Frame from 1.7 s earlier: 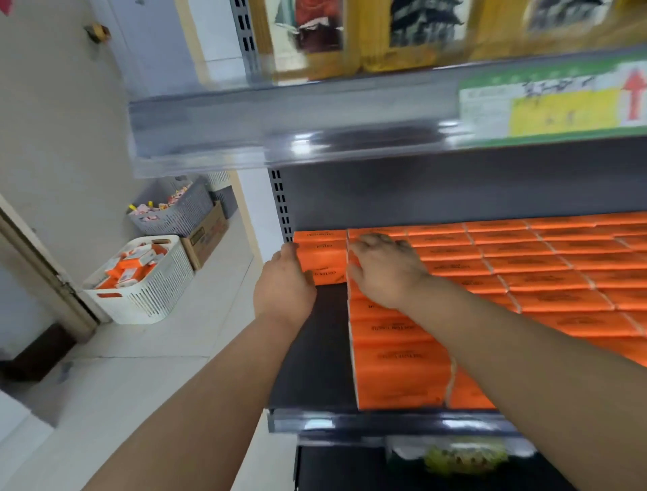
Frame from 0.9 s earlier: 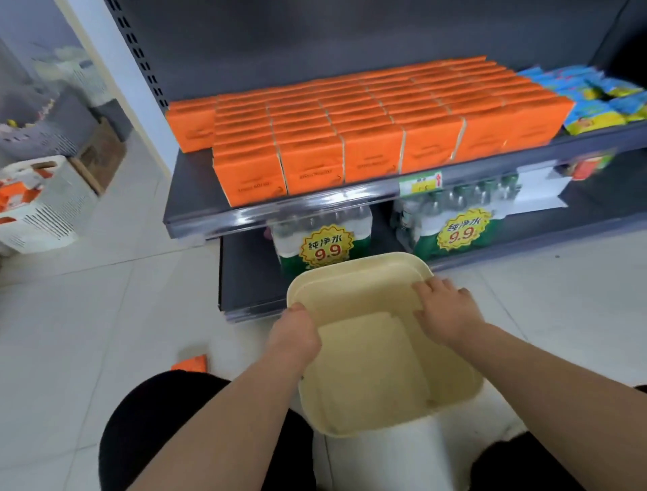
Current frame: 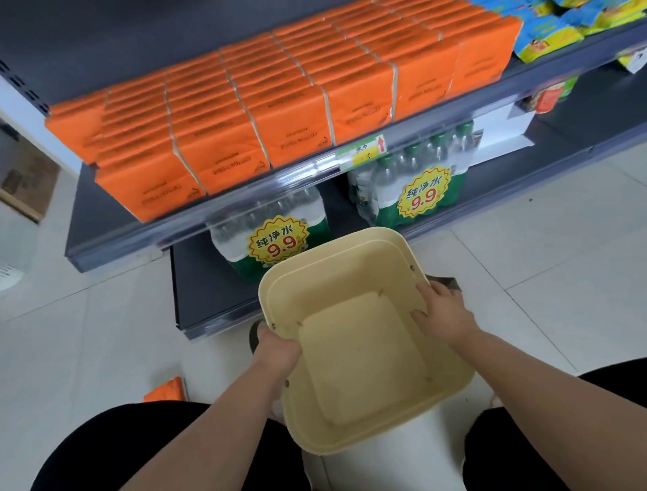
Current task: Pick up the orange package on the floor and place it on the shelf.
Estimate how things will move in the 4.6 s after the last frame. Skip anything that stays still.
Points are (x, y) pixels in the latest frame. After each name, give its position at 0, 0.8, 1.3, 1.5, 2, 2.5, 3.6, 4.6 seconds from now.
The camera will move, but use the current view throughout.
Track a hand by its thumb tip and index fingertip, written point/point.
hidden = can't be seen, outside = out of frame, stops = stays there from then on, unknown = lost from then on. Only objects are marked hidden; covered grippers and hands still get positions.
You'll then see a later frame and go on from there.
beige plastic basket: (359, 341) (519, 269) (465, 298) (465, 298) (465, 298) hidden hidden hidden
orange tissue package: (166, 391) (166, 391) (166, 391) (166, 391) (166, 391) (166, 391) (166, 391) (164, 407)
orange tissue package: hidden hidden hidden hidden hidden outside (106, 434) (108, 446)
left hand: (298, 347)/(277, 327) (414, 277)/(404, 262) (280, 300)/(278, 303) (167, 316)/(176, 314) (81, 404)/(81, 394) (126, 435)/(124, 432) (114, 437)/(99, 432) (103, 465)/(94, 445)
right hand: (414, 308)/(418, 282) (512, 261)/(524, 242) (350, 284)/(349, 252) (269, 309)/(267, 276) (184, 350)/(177, 332) (170, 380)/(168, 364) (172, 401)/(164, 394) (167, 395)/(160, 388)

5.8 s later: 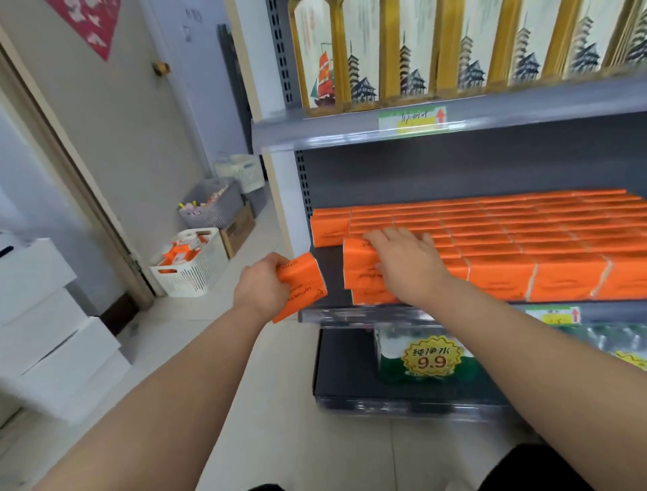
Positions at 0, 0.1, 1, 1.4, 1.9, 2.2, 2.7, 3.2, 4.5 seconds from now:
orange tissue package: (366, 264) (373, 245) (377, 215) (316, 214) (323, 242) (322, 245) (330, 244) stops
orange tissue package: (299, 284) (301, 269) (333, 226) (322, 236) hidden hidden hidden hidden hidden
left hand: (281, 280)/(287, 261) (281, 265)/(289, 248) (319, 229)/(325, 210) (284, 237)/(285, 215) (289, 253)/(294, 235) (292, 249)/(296, 231) (259, 281)/(264, 261) (207, 485)/(208, 463) outside
right hand: (386, 260)/(364, 229) (394, 243)/(376, 216) (389, 210)/(379, 187) (322, 210)/(318, 191) (334, 236)/(319, 221) (334, 243)/(322, 219) (300, 271)/(291, 255) (272, 445)/(263, 426) outside/(277, 474)

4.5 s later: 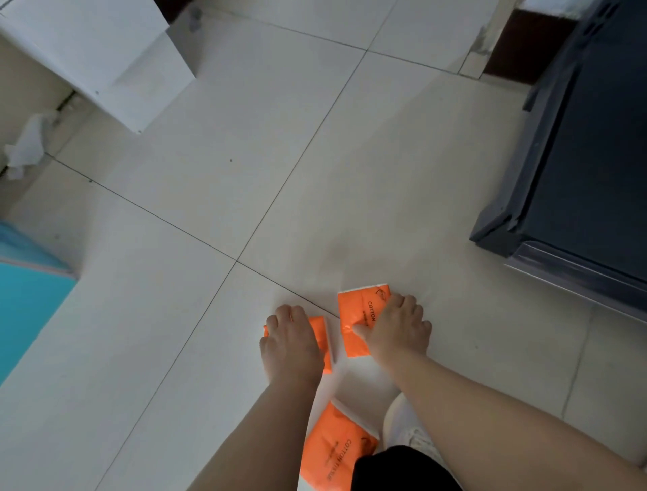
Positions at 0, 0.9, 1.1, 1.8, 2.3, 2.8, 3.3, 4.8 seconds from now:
orange tissue package: (315, 342) (322, 359) (324, 378) (336, 349) (342, 334) (342, 328) hidden hidden
orange tissue package: (364, 318) (391, 311) (392, 321) (403, 353) (403, 326) (428, 324) hidden hidden
left hand: (314, 338)/(300, 311) (321, 343)/(297, 333) (322, 351)/(300, 340) (332, 349)/(316, 311) (332, 325)/(354, 288) (341, 318)/(314, 302) outside unknown
right hand: (356, 320)/(391, 301) (397, 311)/(406, 271) (401, 318)/(401, 269) (399, 336)/(390, 304) (410, 321)/(406, 291) (445, 325)/(432, 289) unknown

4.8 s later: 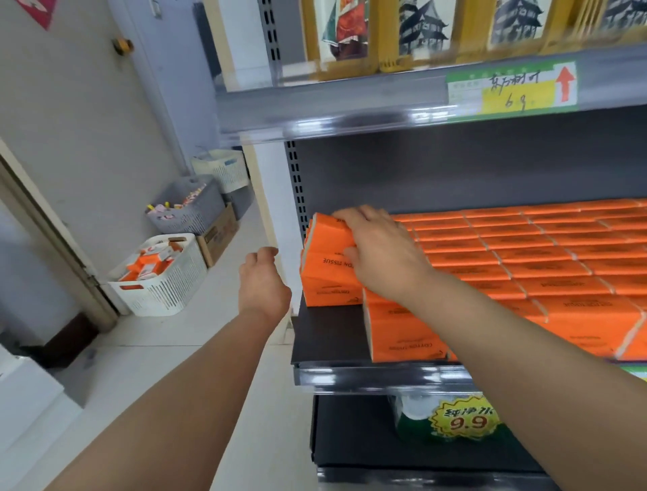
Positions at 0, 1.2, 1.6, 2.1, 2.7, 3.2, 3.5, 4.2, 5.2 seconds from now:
orange tissue package: (332, 249) (332, 292) stops
left hand: (269, 289)/(272, 248) (199, 442)/(208, 411) outside outside outside outside outside outside outside/(277, 473)
right hand: (348, 246)/(334, 206) (279, 425)/(248, 400) outside outside outside outside outside outside outside

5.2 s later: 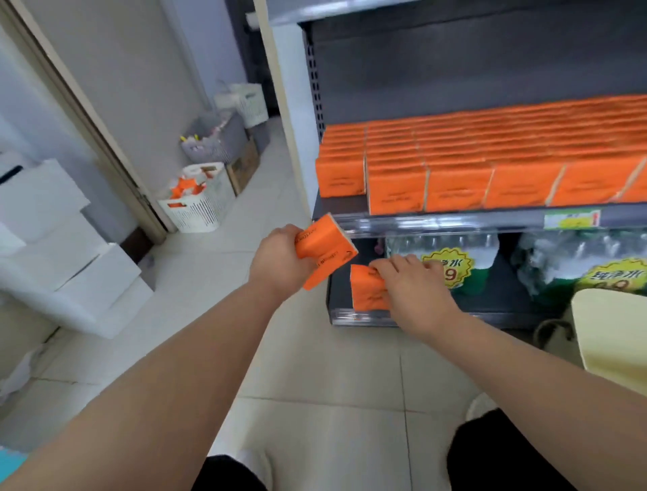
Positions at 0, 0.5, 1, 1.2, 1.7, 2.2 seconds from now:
orange tissue package: (326, 249) (338, 179) (348, 174) (346, 174) hidden hidden
orange tissue package: (371, 288) (396, 187) (400, 189) (387, 192) (316, 184) (331, 188)
left hand: (310, 261)/(306, 241) (316, 184)/(314, 163) (325, 178)/(328, 162) (325, 180)/(322, 156) (278, 188)/(279, 163) (322, 188)/(317, 172)
right hand: (392, 292)/(372, 260) (417, 193)/(401, 161) (418, 194)/(398, 168) (406, 195)/(386, 169) (330, 183)/(314, 162) (337, 186)/(342, 151)

